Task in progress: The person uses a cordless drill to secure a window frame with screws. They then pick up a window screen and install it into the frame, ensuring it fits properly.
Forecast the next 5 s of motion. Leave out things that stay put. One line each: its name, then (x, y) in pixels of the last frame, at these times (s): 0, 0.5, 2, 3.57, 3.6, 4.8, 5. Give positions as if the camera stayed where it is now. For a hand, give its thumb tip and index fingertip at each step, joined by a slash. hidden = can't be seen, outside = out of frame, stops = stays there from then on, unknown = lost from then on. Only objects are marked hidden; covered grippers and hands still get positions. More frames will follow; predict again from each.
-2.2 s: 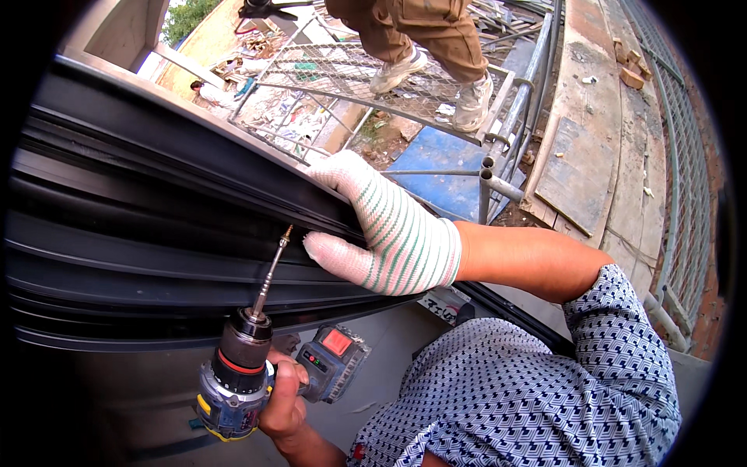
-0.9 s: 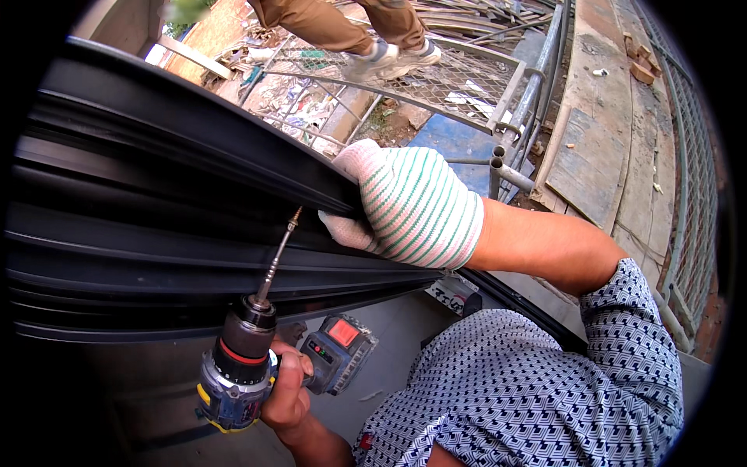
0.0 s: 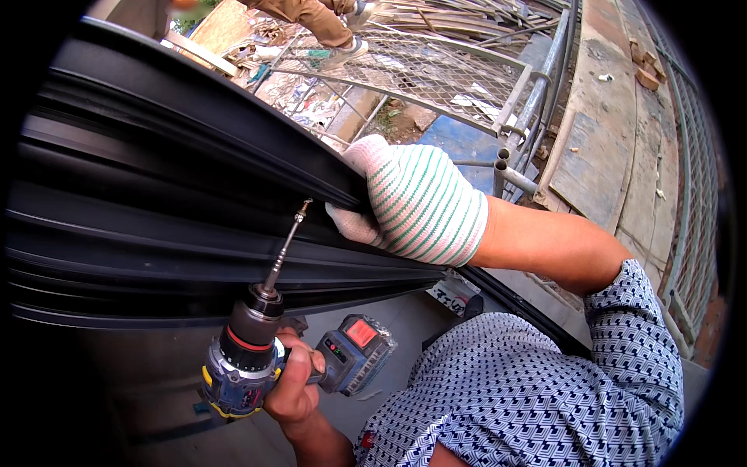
cordless drill: (246, 358) (252, 363) (238, 373) (233, 372) (234, 372) (253, 376) (258, 378)
brass screw: (306, 205) (309, 204) (331, 204) (341, 199) (342, 199) (347, 206) (347, 209)
left hand: (300, 356)/(289, 334) (299, 357)/(286, 332) (279, 372)/(269, 351) (268, 374)/(259, 359) (269, 375)/(260, 359) (295, 373)/(292, 361) (302, 373)/(298, 362)
right hand: (342, 209)/(350, 169) (342, 218)/(357, 184) (356, 216)/(365, 175) (363, 215)/(371, 175) (363, 216)/(371, 176) (363, 217)/(365, 174) (364, 224)/(364, 182)

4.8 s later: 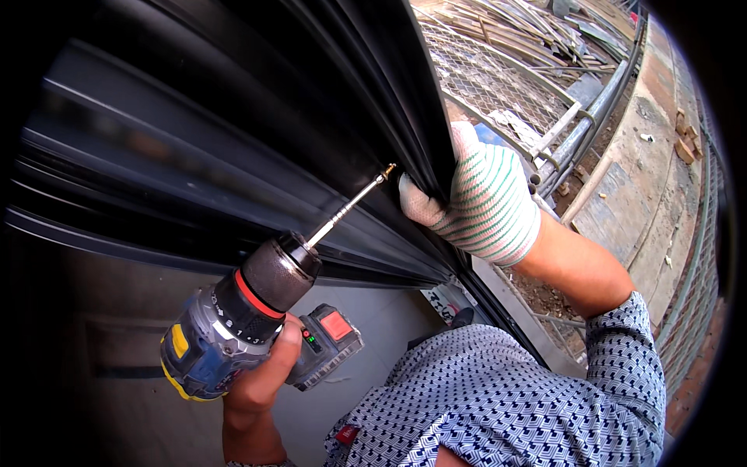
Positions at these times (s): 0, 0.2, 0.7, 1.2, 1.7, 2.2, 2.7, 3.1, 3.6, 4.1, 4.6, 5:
cordless drill: (238, 321) (242, 325) (251, 335) (248, 335) (243, 344) (248, 343) (249, 341) (261, 310) (270, 279) (275, 247) (284, 227) (331, 287)
brass screw: (389, 169) (388, 171) (402, 177) (385, 179) (385, 181) (390, 177) (386, 175) (398, 151) hidden hidden hidden hidden
left hand: (284, 328)/(285, 316) (291, 331)/(290, 318) (302, 341)/(294, 322) (294, 339)/(295, 324) (292, 345)/(291, 329) (295, 342)/(292, 322) (295, 335)/(290, 317) (316, 319)/(299, 292) (322, 294)/(313, 273) (324, 262)/(321, 256) (329, 240)/(328, 232) (364, 291)/(360, 282)
right hand: (406, 182)/(422, 139) (405, 188)/(420, 145) (407, 195)/(422, 153) (403, 198)/(413, 142) (411, 207)/(398, 120) (420, 200)/(419, 99) (415, 199)/(408, 100) (415, 179)/(412, 85) (414, 158)/(404, 99) (406, 139)/(403, 68) (407, 126)/(407, 72) (444, 244)/(450, 207)

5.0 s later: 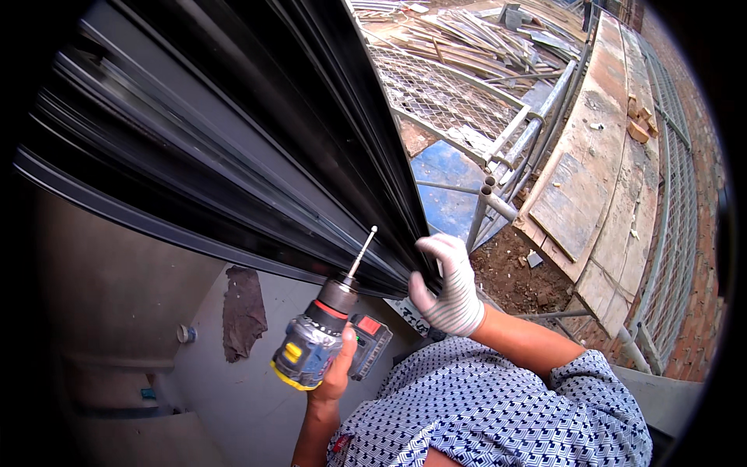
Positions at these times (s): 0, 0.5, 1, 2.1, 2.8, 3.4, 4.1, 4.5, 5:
cordless drill: (317, 335) (391, 301) (435, 272) (456, 332) (454, 327) (457, 321) (442, 307) (432, 308) (409, 320)
brass screw: hidden hidden hidden hidden (400, 269) (410, 249) (433, 223) (463, 227) (453, 250)
left hand: (350, 333)/(343, 325) (405, 311)/(391, 305) (423, 311)/(411, 288) (391, 258)/(404, 250) (398, 256)/(410, 255) (410, 262)/(426, 259) (453, 333)/(447, 307) (445, 326)/(443, 314) (416, 334)/(415, 325)
right hand: (417, 278)/(420, 245) (383, 345)/(375, 309) (418, 299)/(423, 277) (450, 338)/(453, 321) (449, 326)/(452, 325) (453, 314)/(450, 311) (446, 294)/(442, 298) (446, 325)/(438, 303) (506, 268)/(504, 263)

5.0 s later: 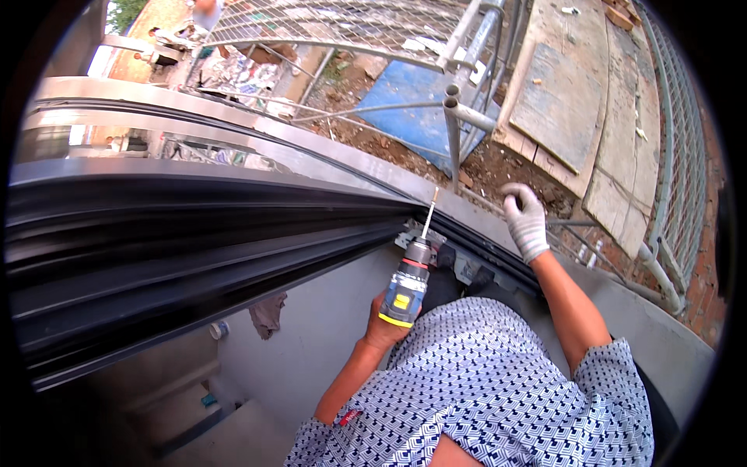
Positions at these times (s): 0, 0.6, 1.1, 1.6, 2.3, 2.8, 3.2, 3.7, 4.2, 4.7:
cordless drill: (407, 287) (381, 305) (374, 322) (361, 342) (359, 320) (393, 280) (397, 244) (398, 231) (404, 219) (402, 210)
brass screw: (435, 193) (409, 226) (392, 247) (360, 277) (373, 242) (436, 197) (450, 164) (453, 141) (458, 122) (456, 114)
left hand: (419, 301)/(416, 292) (394, 316)/(390, 307) (385, 330)/(385, 323) (382, 348)/(374, 333) (378, 325)/(376, 312) (407, 291)/(409, 285) (412, 260)/(414, 256) (414, 244)/(418, 238) (421, 231)/(425, 223) (422, 222)/(425, 216)
right hand: (505, 199)/(501, 193) (395, 217)/(391, 183) (390, 191)/(391, 170) (395, 171)/(396, 159) (397, 131)/(416, 124) (457, 94)/(456, 75) (467, 91)/(472, 71) (460, 116)/(463, 93) (456, 121)/(461, 104) (457, 121)/(462, 100)

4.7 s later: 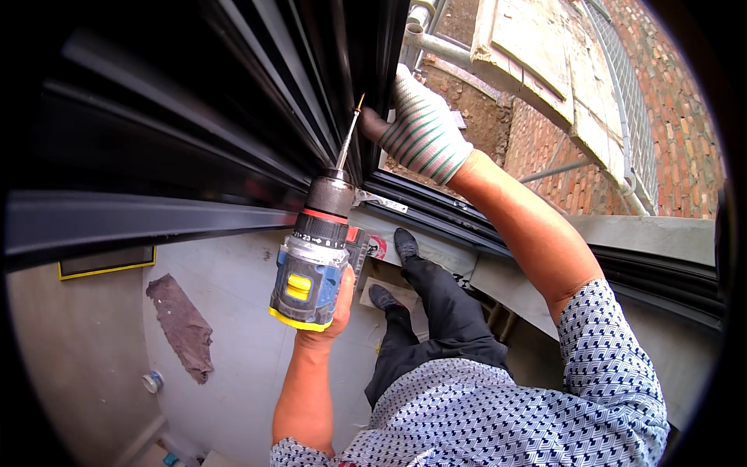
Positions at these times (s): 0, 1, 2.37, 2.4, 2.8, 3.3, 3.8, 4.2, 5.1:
cordless drill: (314, 263) (312, 279) (307, 303) (306, 303) (309, 302) (307, 304) (308, 305) (313, 299) (316, 312)
brass screw: (361, 100) (352, 108) (347, 119) (347, 119) (348, 118) (344, 119) (342, 117) (341, 116) (341, 123)
left hand: (346, 271)/(349, 263) (345, 277)/(345, 255) (333, 283)/(335, 268) (333, 283)/(335, 267) (333, 284)/(337, 269) (333, 286)/(336, 270) (334, 287)/(336, 270) (345, 282)/(345, 265) (351, 290)/(347, 272)
right hand: (365, 111)/(369, 78) (362, 117)/(363, 82) (364, 125)/(375, 104) (364, 125)/(376, 104) (365, 126)/(379, 106) (363, 128)/(375, 108) (362, 125)/(373, 107) (364, 125)/(362, 85) (354, 126)/(351, 55)

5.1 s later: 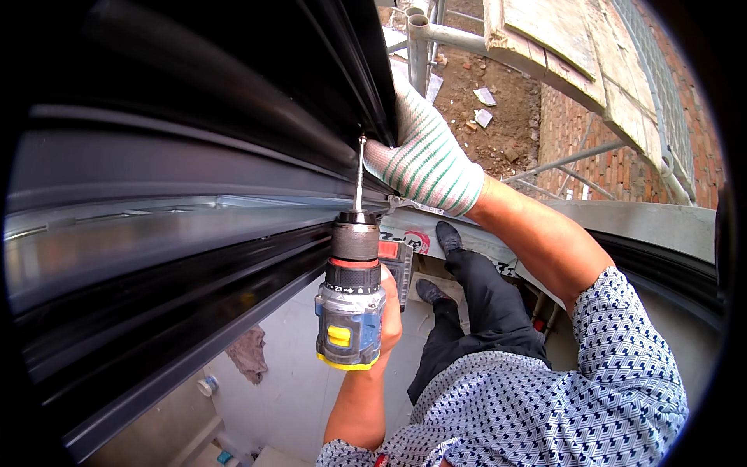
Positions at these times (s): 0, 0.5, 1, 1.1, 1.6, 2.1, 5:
cordless drill: (351, 301) (352, 299) (354, 292) (355, 292) (354, 285) (353, 281) (354, 319)
left hand: (383, 281)/(379, 265) (385, 278)/(382, 266) (390, 274)/(387, 262) (389, 274)/(386, 261) (391, 268)/(388, 257) (395, 254)/(395, 252) (368, 326)/(362, 325)
right hand: (364, 138)/(351, 81) (368, 137)/(351, 73) (364, 131)/(353, 61) (366, 131)/(353, 60) (370, 130)/(354, 63) (355, 132)/(344, 61) (465, 55)/(463, 44)

